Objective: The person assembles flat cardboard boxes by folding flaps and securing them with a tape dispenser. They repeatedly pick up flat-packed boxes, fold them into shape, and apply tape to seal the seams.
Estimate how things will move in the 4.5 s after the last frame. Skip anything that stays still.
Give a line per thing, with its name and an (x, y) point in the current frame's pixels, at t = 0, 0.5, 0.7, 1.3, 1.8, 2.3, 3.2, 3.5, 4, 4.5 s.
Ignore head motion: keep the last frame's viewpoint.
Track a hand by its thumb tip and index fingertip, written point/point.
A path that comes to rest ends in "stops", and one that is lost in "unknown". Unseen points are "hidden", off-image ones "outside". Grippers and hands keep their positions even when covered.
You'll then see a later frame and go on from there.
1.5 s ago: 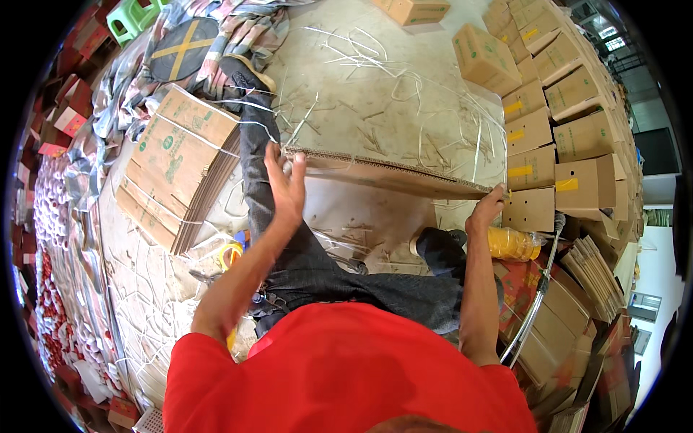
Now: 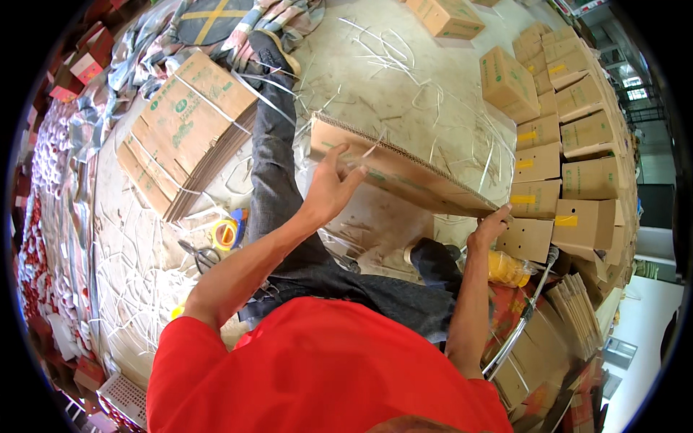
brown cardboard box with green print: (403, 176) (395, 175) (394, 179) (387, 188) (392, 180) (408, 191) (437, 164) (411, 156) (411, 162) (419, 155)
white plastic strap: (368, 153) (285, 63) hidden hidden hidden hidden hidden hidden hidden hidden
left hand: (360, 161)/(353, 159) (291, 60)/(308, 94) (121, 64)/(141, 70) (95, 306)/(83, 326) (343, 153)/(340, 143) (363, 164)/(339, 167) (371, 121)/(363, 117) (352, 103)/(353, 80) (387, 152)/(383, 131) (402, 166)/(391, 144)
right hand: (507, 206)/(497, 209) (504, 209)/(497, 213) (506, 217)/(494, 219) (493, 226)/(486, 230) (503, 213)/(497, 211) (505, 219)/(500, 210) (483, 196)/(481, 193) (471, 198)/(478, 188) (432, 189)/(445, 175) (469, 183)/(461, 179)

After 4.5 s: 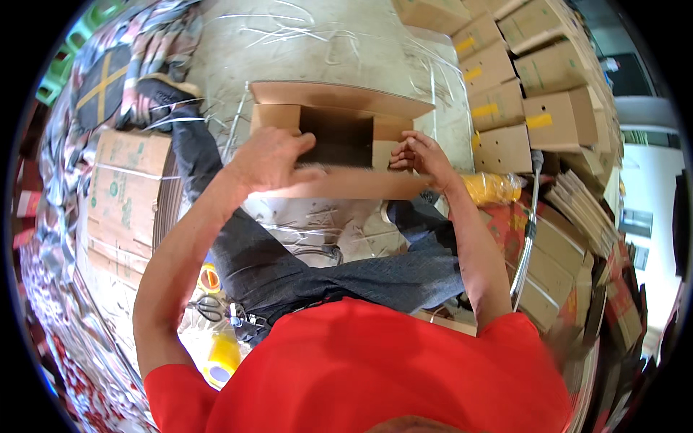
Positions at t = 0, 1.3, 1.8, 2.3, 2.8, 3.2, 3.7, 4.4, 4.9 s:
brown cardboard box with green print: (338, 141) (345, 143) (353, 148) (356, 145) (309, 175) (315, 177) (308, 199) (307, 174) (333, 158)
blue and orange tape dispenser: (209, 277) (209, 277) (209, 277) (209, 277) (209, 277) (209, 277) (210, 282) (177, 237) (361, 142)
left hand: (319, 173)/(298, 152) (325, 151)/(312, 129) (406, 107)/(412, 93) (393, 147)/(409, 133) (361, 176)/(374, 147) (192, 260)/(181, 255) (215, 289)/(200, 291) (176, 266)/(153, 270) (382, 167)/(381, 129)
right hand: (411, 139)/(401, 136) (402, 154)/(401, 149) (405, 156)/(412, 146) (408, 156)/(422, 139) (402, 158)/(389, 159) (405, 165)/(392, 164) (402, 179)/(394, 175) (400, 176)/(393, 170) (405, 144)/(397, 143)

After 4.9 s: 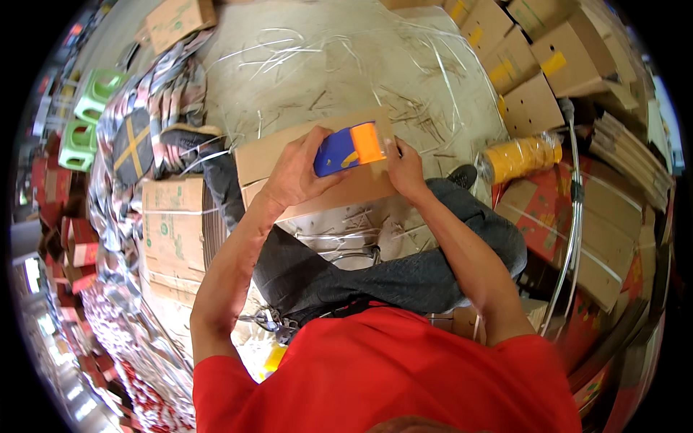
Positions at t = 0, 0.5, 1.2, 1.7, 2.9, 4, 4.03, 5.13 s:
brown cardboard box with green print: (319, 173) (335, 164) (335, 164) (335, 164) (356, 150) (329, 159) (328, 160) (264, 206)
blue and orange tape dispenser: (349, 149) (354, 141) (357, 141) (358, 145) (361, 153) (373, 161) (373, 160) (270, 187)
left hand: (347, 173)/(334, 139) (364, 161)/(352, 128) (365, 158)/(355, 124) (360, 155)/(386, 118) (379, 143)/(399, 119) (368, 144)/(379, 130) (366, 145)/(376, 131) (243, 205)/(259, 184)
right hand: (388, 140)/(386, 140) (410, 123)/(396, 149) (398, 128)/(392, 145) (460, 116)/(456, 129) (398, 141)/(391, 150) (380, 138)/(388, 137) (378, 140)/(387, 137) (382, 147)/(383, 165)

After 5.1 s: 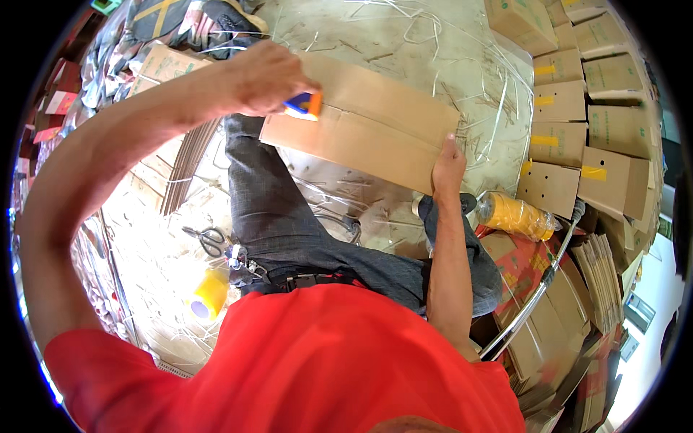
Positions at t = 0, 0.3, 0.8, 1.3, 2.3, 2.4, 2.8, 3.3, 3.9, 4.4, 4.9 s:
brown cardboard box with green print: (363, 124) (347, 120) (356, 127) (354, 106) (354, 118) (345, 127) (333, 144) (338, 124) (380, 105) (414, 140) hidden
blue and orange tape dispenser: (300, 103) (259, 90) (319, 111) (335, 113) (306, 112) (278, 105) (223, 189) (231, 213) stops
left hand: (286, 106)/(317, 93) (227, 105)/(270, 80) (269, 130)/(293, 98) (299, 114)/(313, 88) (285, 116)/(287, 92) (253, 125)/(239, 96) (207, 208)/(187, 191) (215, 166)/(204, 157) (342, 88)/(337, 89) (328, 84)/(337, 74) unknown
right hand: (449, 137)/(436, 151) (447, 134)/(430, 139) (474, 140)/(462, 142) (478, 135)/(468, 138) (484, 139)/(478, 141) (480, 139)/(472, 142) (477, 147)/(470, 149) (475, 138)/(469, 144) (499, 142)/(486, 145) (511, 165)/(510, 161) (572, 160)/(573, 156)

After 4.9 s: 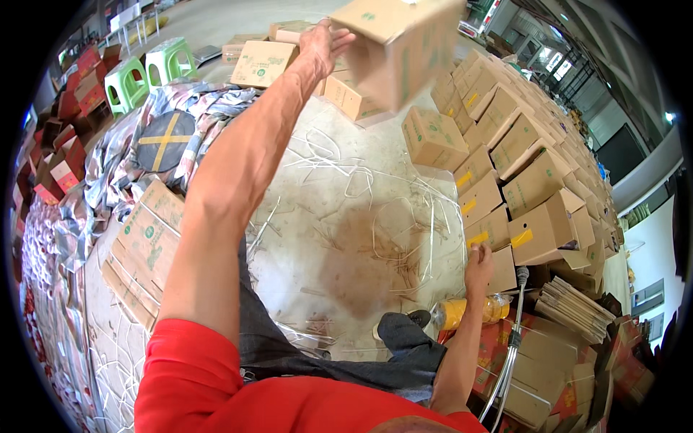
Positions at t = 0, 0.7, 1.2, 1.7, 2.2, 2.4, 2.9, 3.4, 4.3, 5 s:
black scissors: (195, 364) (195, 364) (195, 364) (192, 372) (187, 348) (183, 344) (179, 341) (178, 338) (184, 334) (200, 315)
left hand: (326, 24)/(332, 30) (194, 328)/(192, 323) (208, 378)/(201, 378) (200, 375)/(186, 377) (185, 364)/(174, 352) (179, 357)/(170, 346) (174, 353)/(166, 343) (174, 349)/(166, 337) (179, 343)/(177, 331) (196, 324)/(193, 314)
right hand: (475, 244)/(479, 241) (382, 279)/(385, 272) (366, 300)/(370, 292) (369, 297)/(371, 289) (370, 297)/(373, 290) (372, 300)/(375, 292) (377, 309)/(380, 303) (374, 312)/(377, 306) (368, 308)/(371, 302) (374, 306)/(377, 301)

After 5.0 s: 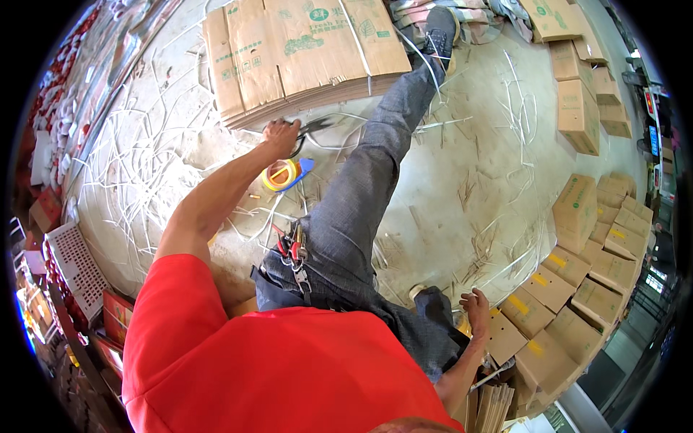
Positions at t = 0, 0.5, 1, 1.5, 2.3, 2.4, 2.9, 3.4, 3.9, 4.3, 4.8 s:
brown cardboard box with green print: (303, 49) (303, 49) (303, 49) (303, 49) (303, 49) (293, 36) (300, 38) (487, 106) (499, 276) (474, 277) (465, 277)
black scissors: (304, 131) (349, 101) (381, 106) (251, 155) (227, 183) stops
left hand: (292, 139)/(299, 124) (335, 108)/(338, 95) (364, 111)/(369, 104) (257, 169)/(248, 157) (243, 119)/(230, 88) (244, 110)/(224, 77) (244, 125)/(242, 104) (389, 259)/(416, 235) (522, 314)/(532, 310) (496, 303)/(490, 299) (485, 299)/(486, 285)
right hand: (471, 294)/(471, 288) (470, 292)/(470, 286) (468, 291)/(469, 285) (469, 294)/(470, 286) (460, 298)/(463, 290) (460, 299)/(463, 291) (461, 295)/(462, 286) (498, 278)/(506, 269) (558, 330)/(555, 319) (543, 322)/(539, 311) (529, 320)/(522, 313)

